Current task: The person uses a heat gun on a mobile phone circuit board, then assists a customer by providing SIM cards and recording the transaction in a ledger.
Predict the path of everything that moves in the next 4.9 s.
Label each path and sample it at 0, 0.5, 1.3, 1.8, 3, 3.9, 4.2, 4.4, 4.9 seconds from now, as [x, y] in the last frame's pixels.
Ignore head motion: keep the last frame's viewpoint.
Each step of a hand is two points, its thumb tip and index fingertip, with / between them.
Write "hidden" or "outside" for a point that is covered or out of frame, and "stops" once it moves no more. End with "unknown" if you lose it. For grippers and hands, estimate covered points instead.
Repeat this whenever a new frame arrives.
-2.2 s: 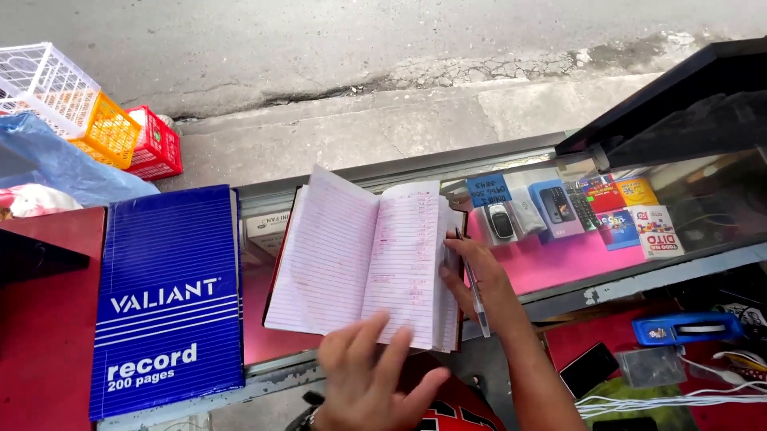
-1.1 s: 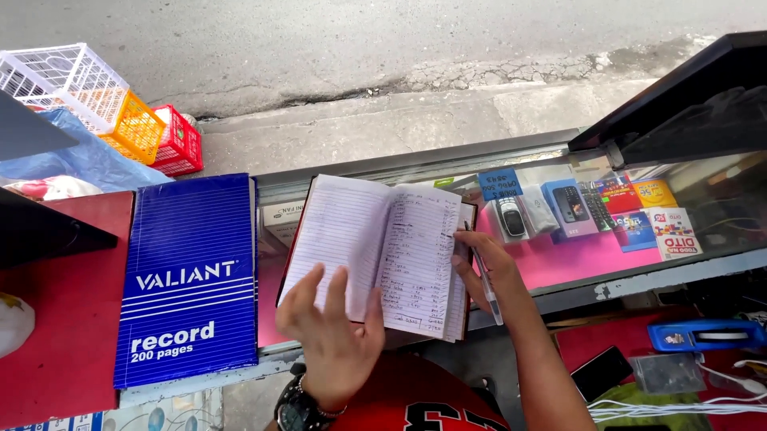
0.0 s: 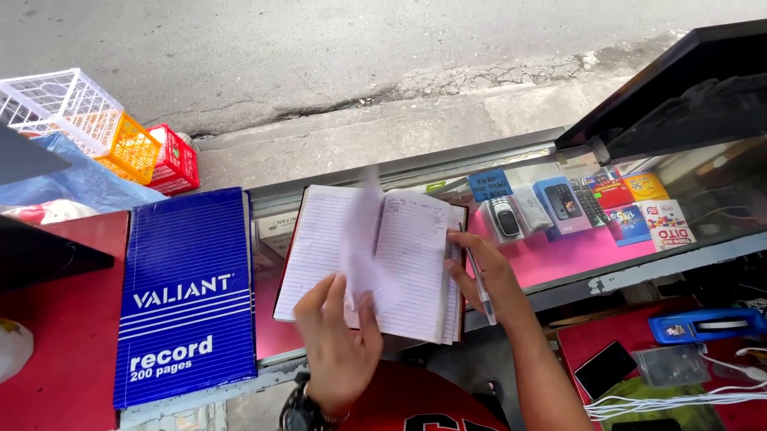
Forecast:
clear ballpoint pen: [478, 278] [480, 279] [483, 278] [486, 277] [460, 222] stops
left hand: [367, 296]/[341, 277] [404, 306]/[384, 277] [366, 294]/[348, 269] [359, 314]/[380, 279] [433, 342]/[406, 265] stops
right hand: [447, 265]/[448, 238] [447, 265]/[448, 237] [451, 261]/[451, 236] [454, 258]/[453, 232] [414, 209]/[430, 225] [424, 210]/[430, 231] stops

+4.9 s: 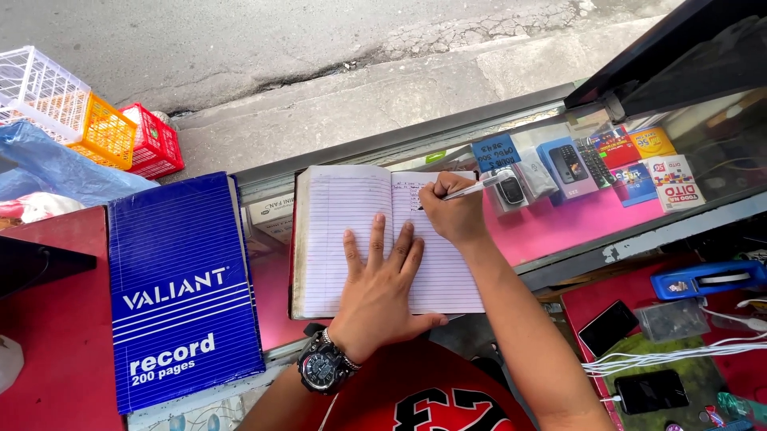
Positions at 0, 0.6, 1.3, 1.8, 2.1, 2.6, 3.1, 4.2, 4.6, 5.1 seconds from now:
clear ballpoint pen: [465, 190] [464, 190] [470, 191] [469, 191] [470, 190] [468, 189] [470, 186] [471, 188] [474, 185] [484, 191]
right hand: [431, 186]/[440, 206] [431, 187]/[440, 207] [441, 185]/[462, 202] [437, 188]/[461, 202] [438, 187]/[460, 203] [440, 187]/[460, 202] [438, 188]/[449, 205] [442, 188]/[452, 205] [443, 186]/[455, 203] [447, 188]/[461, 206]

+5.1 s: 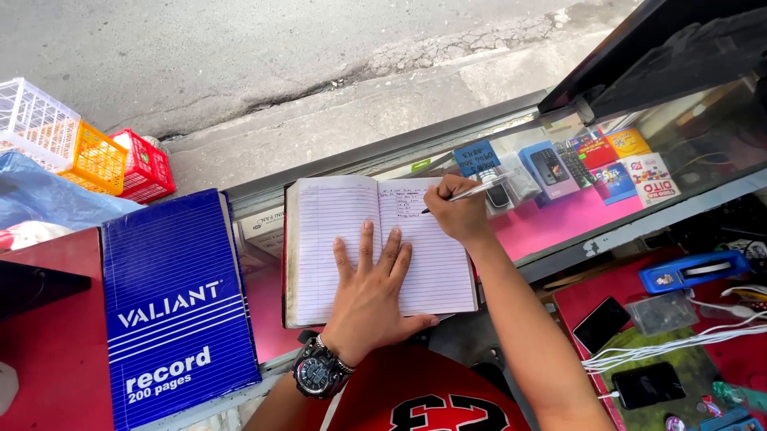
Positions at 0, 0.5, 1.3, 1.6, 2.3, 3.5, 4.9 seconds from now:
maroon hardcover ledger: [380, 249] [380, 249] [381, 249] [382, 248] [382, 248] [383, 249] [391, 289]
clear ballpoint pen: [466, 194] [497, 183] [499, 189] [496, 188] [499, 186] [494, 193] [541, 210]
left hand: [441, 325]/[406, 249] [439, 323]/[409, 243] [440, 324]/[410, 243] [442, 323]/[409, 243] [441, 322]/[409, 244] [364, 258]/[286, 231] [410, 357]/[390, 327]
right hand: [432, 193]/[446, 209] [456, 180]/[479, 200] [465, 188]/[489, 201] [464, 189]/[486, 202] [466, 187]/[487, 200] [476, 179]/[452, 190] [526, 195]/[504, 215]

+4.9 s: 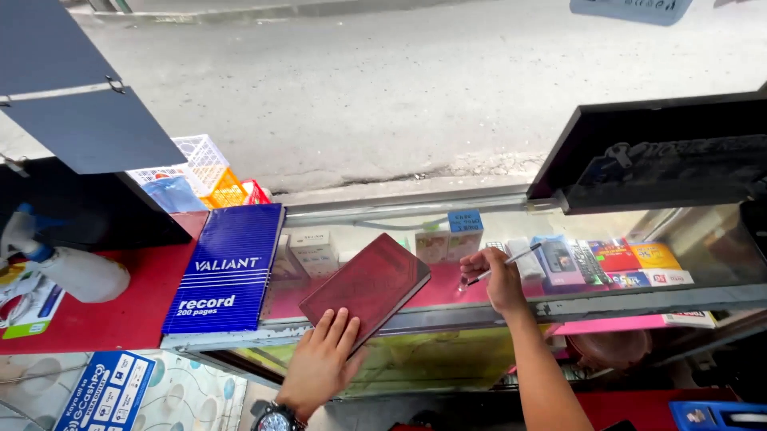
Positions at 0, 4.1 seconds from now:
clear ballpoint pen: [501, 266] outside
left hand: [366, 351]/[356, 319] outside
right hand: [489, 250]/[471, 264] outside

